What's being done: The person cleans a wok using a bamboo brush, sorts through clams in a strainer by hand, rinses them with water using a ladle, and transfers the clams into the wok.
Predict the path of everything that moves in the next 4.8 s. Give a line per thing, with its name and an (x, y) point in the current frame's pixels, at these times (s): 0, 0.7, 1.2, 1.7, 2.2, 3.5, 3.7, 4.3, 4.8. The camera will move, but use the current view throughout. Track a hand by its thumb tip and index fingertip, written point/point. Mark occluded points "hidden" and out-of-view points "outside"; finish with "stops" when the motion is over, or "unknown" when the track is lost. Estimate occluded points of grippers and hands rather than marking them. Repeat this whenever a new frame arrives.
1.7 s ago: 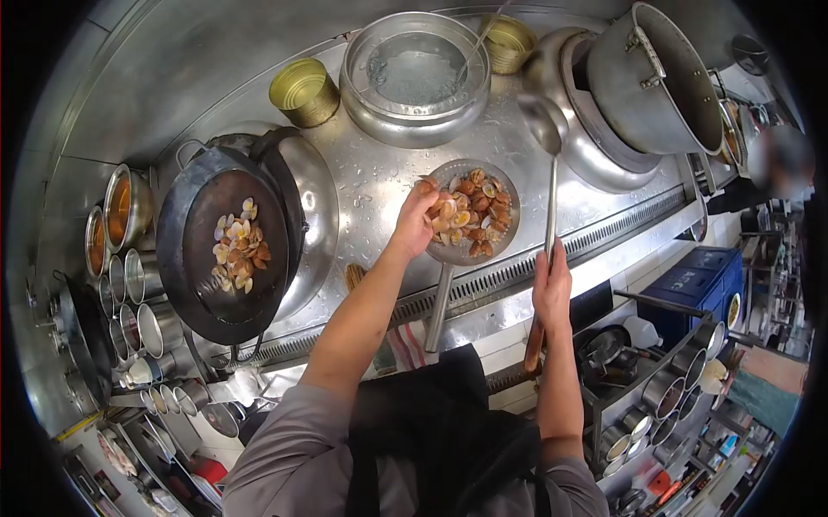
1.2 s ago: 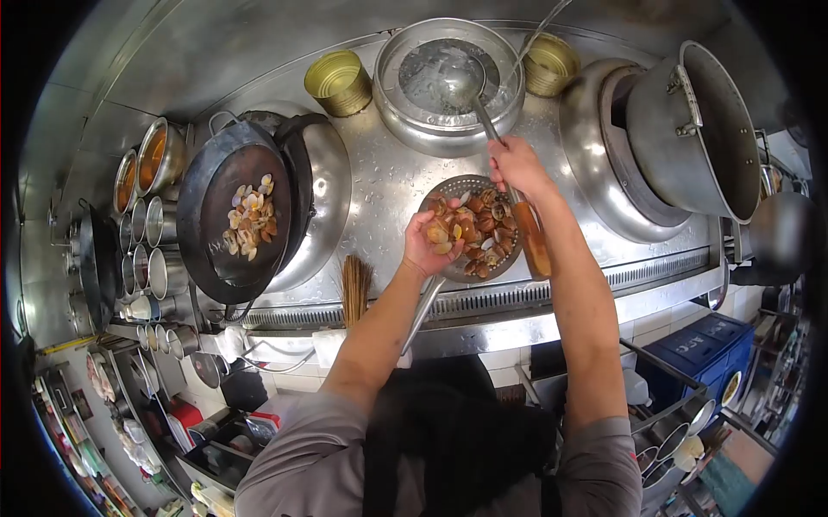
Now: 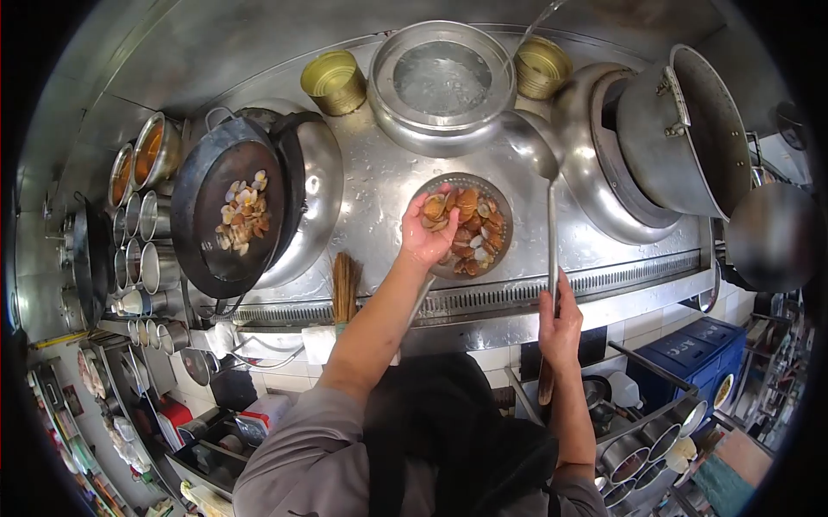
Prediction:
long steel ladle with wooden grip: (552, 233) (542, 242) (560, 261) (569, 258) (564, 227) (534, 240) (557, 262) (536, 257) (536, 257)
handful of clams: (439, 209) (223, 226) hidden hidden hidden hidden hidden hidden hidden
handful of clams: hidden hidden hidden hidden (462, 215) (463, 211) (456, 216) (444, 229) (444, 237)
left hand: (424, 194)/(443, 186) (201, 188)/(202, 185) (405, 248)/(404, 227) (473, 253)/(481, 214) (461, 228)/(470, 214) (453, 200)/(464, 193) (445, 204)/(458, 198) (437, 211)/(456, 209) (436, 221)/(444, 218)
right hand: (546, 296)/(559, 272) (536, 304)/(546, 285) (548, 313)/(562, 293) (556, 315)/(570, 296) (553, 275)/(567, 249) (540, 296)/(548, 272) (548, 301)/(563, 283) (458, 251)/(456, 229) (468, 242)/(470, 222)

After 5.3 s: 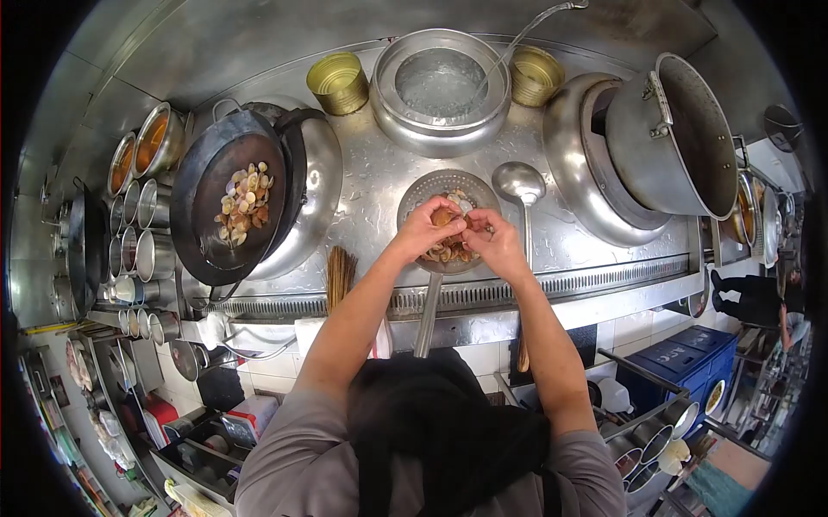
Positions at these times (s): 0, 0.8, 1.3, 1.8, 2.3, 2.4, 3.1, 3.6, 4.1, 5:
long steel ladle with wooden grip: (528, 246) (525, 243) (536, 195) (477, 147) (513, 232) (527, 238) (538, 257) stops
handful of clams: (445, 218) (447, 229) (419, 211) (420, 202) (463, 212) (441, 205) hidden hidden hidden hidden
handful of clams: hidden hidden hidden hidden hidden hidden hidden (434, 219) (416, 221) (428, 226)
handful of clams: hidden hidden hidden hidden hidden hidden hidden (464, 218) (481, 222) (473, 231)
left hand: (463, 224)/(458, 213) (455, 240)/(465, 221) (433, 210)/(433, 199) (431, 196)/(429, 190) (465, 191)/(463, 188) (438, 189)/(436, 184) (405, 240)/(410, 211) (439, 228)/(441, 205) (408, 200)/(425, 196) (409, 193)/(436, 198)
right hand: (466, 232)/(468, 217) (515, 234)/(521, 222) (528, 227)/(531, 223) (481, 144)/(468, 153) (516, 266)/(511, 260) (522, 278)/(526, 265) (515, 268)/(527, 245) (456, 226)/(462, 202) (500, 198)/(469, 206) (483, 209)/(465, 212)

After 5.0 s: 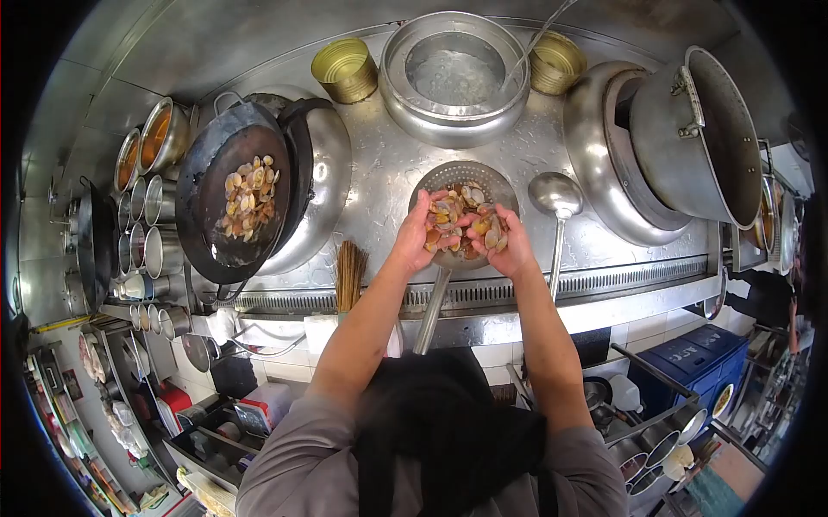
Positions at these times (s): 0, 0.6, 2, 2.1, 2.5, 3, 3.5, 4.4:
long steel ladle with wooden grip: (558, 261) (558, 261) (558, 261) (556, 257) (532, 150) (499, 149) (516, 241) (548, 262)
handful of clams: (441, 225) (413, 214) (445, 201) (444, 202) (425, 212) (426, 194) (457, 190) (242, 210)
left hand: (420, 190)/(450, 195) (384, 184)/(419, 188) (429, 183)/(447, 177) (428, 183)/(447, 178) (404, 196)/(429, 188) (408, 180)/(430, 168) (448, 173)/(470, 173) (314, 192)/(308, 173)
right hand: (500, 206)/(481, 209) (495, 197)/(474, 206) (553, 253)/(571, 239) (547, 276)/(562, 261) (528, 166)/(537, 149) (503, 143)/(492, 149) (516, 268)/(517, 252) (539, 280)/(556, 265)

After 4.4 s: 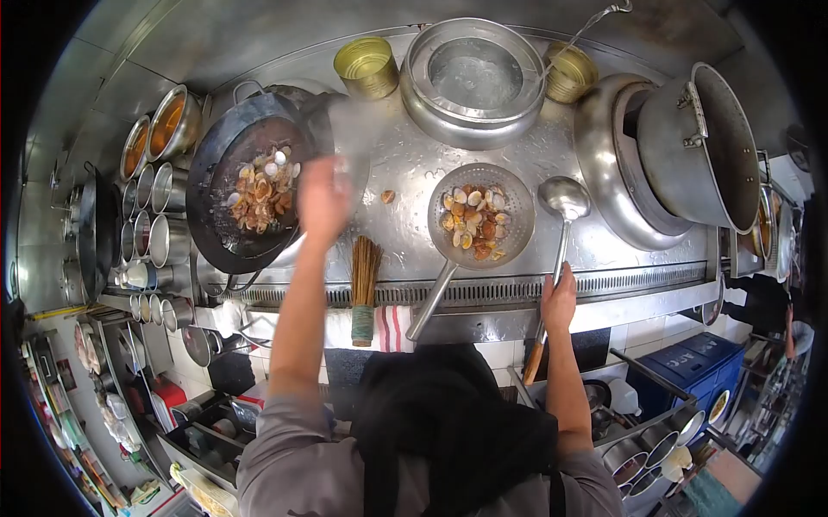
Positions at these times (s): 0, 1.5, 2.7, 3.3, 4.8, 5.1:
perforated steel strainer with handle: (481, 216) (481, 216) (481, 216) (481, 216) (495, 212) (451, 209)
left hand: (339, 182)/(335, 163) (480, 231)/(480, 219) (462, 238)/(465, 222) (467, 240)/(476, 218) (438, 219)/(433, 223) (429, 245)/(407, 243)
right hand: (551, 278)/(567, 264) (487, 237)/(490, 221) (474, 238)/(478, 224) (493, 227)/(492, 215) (517, 272)/(509, 259) (467, 272)/(465, 267)

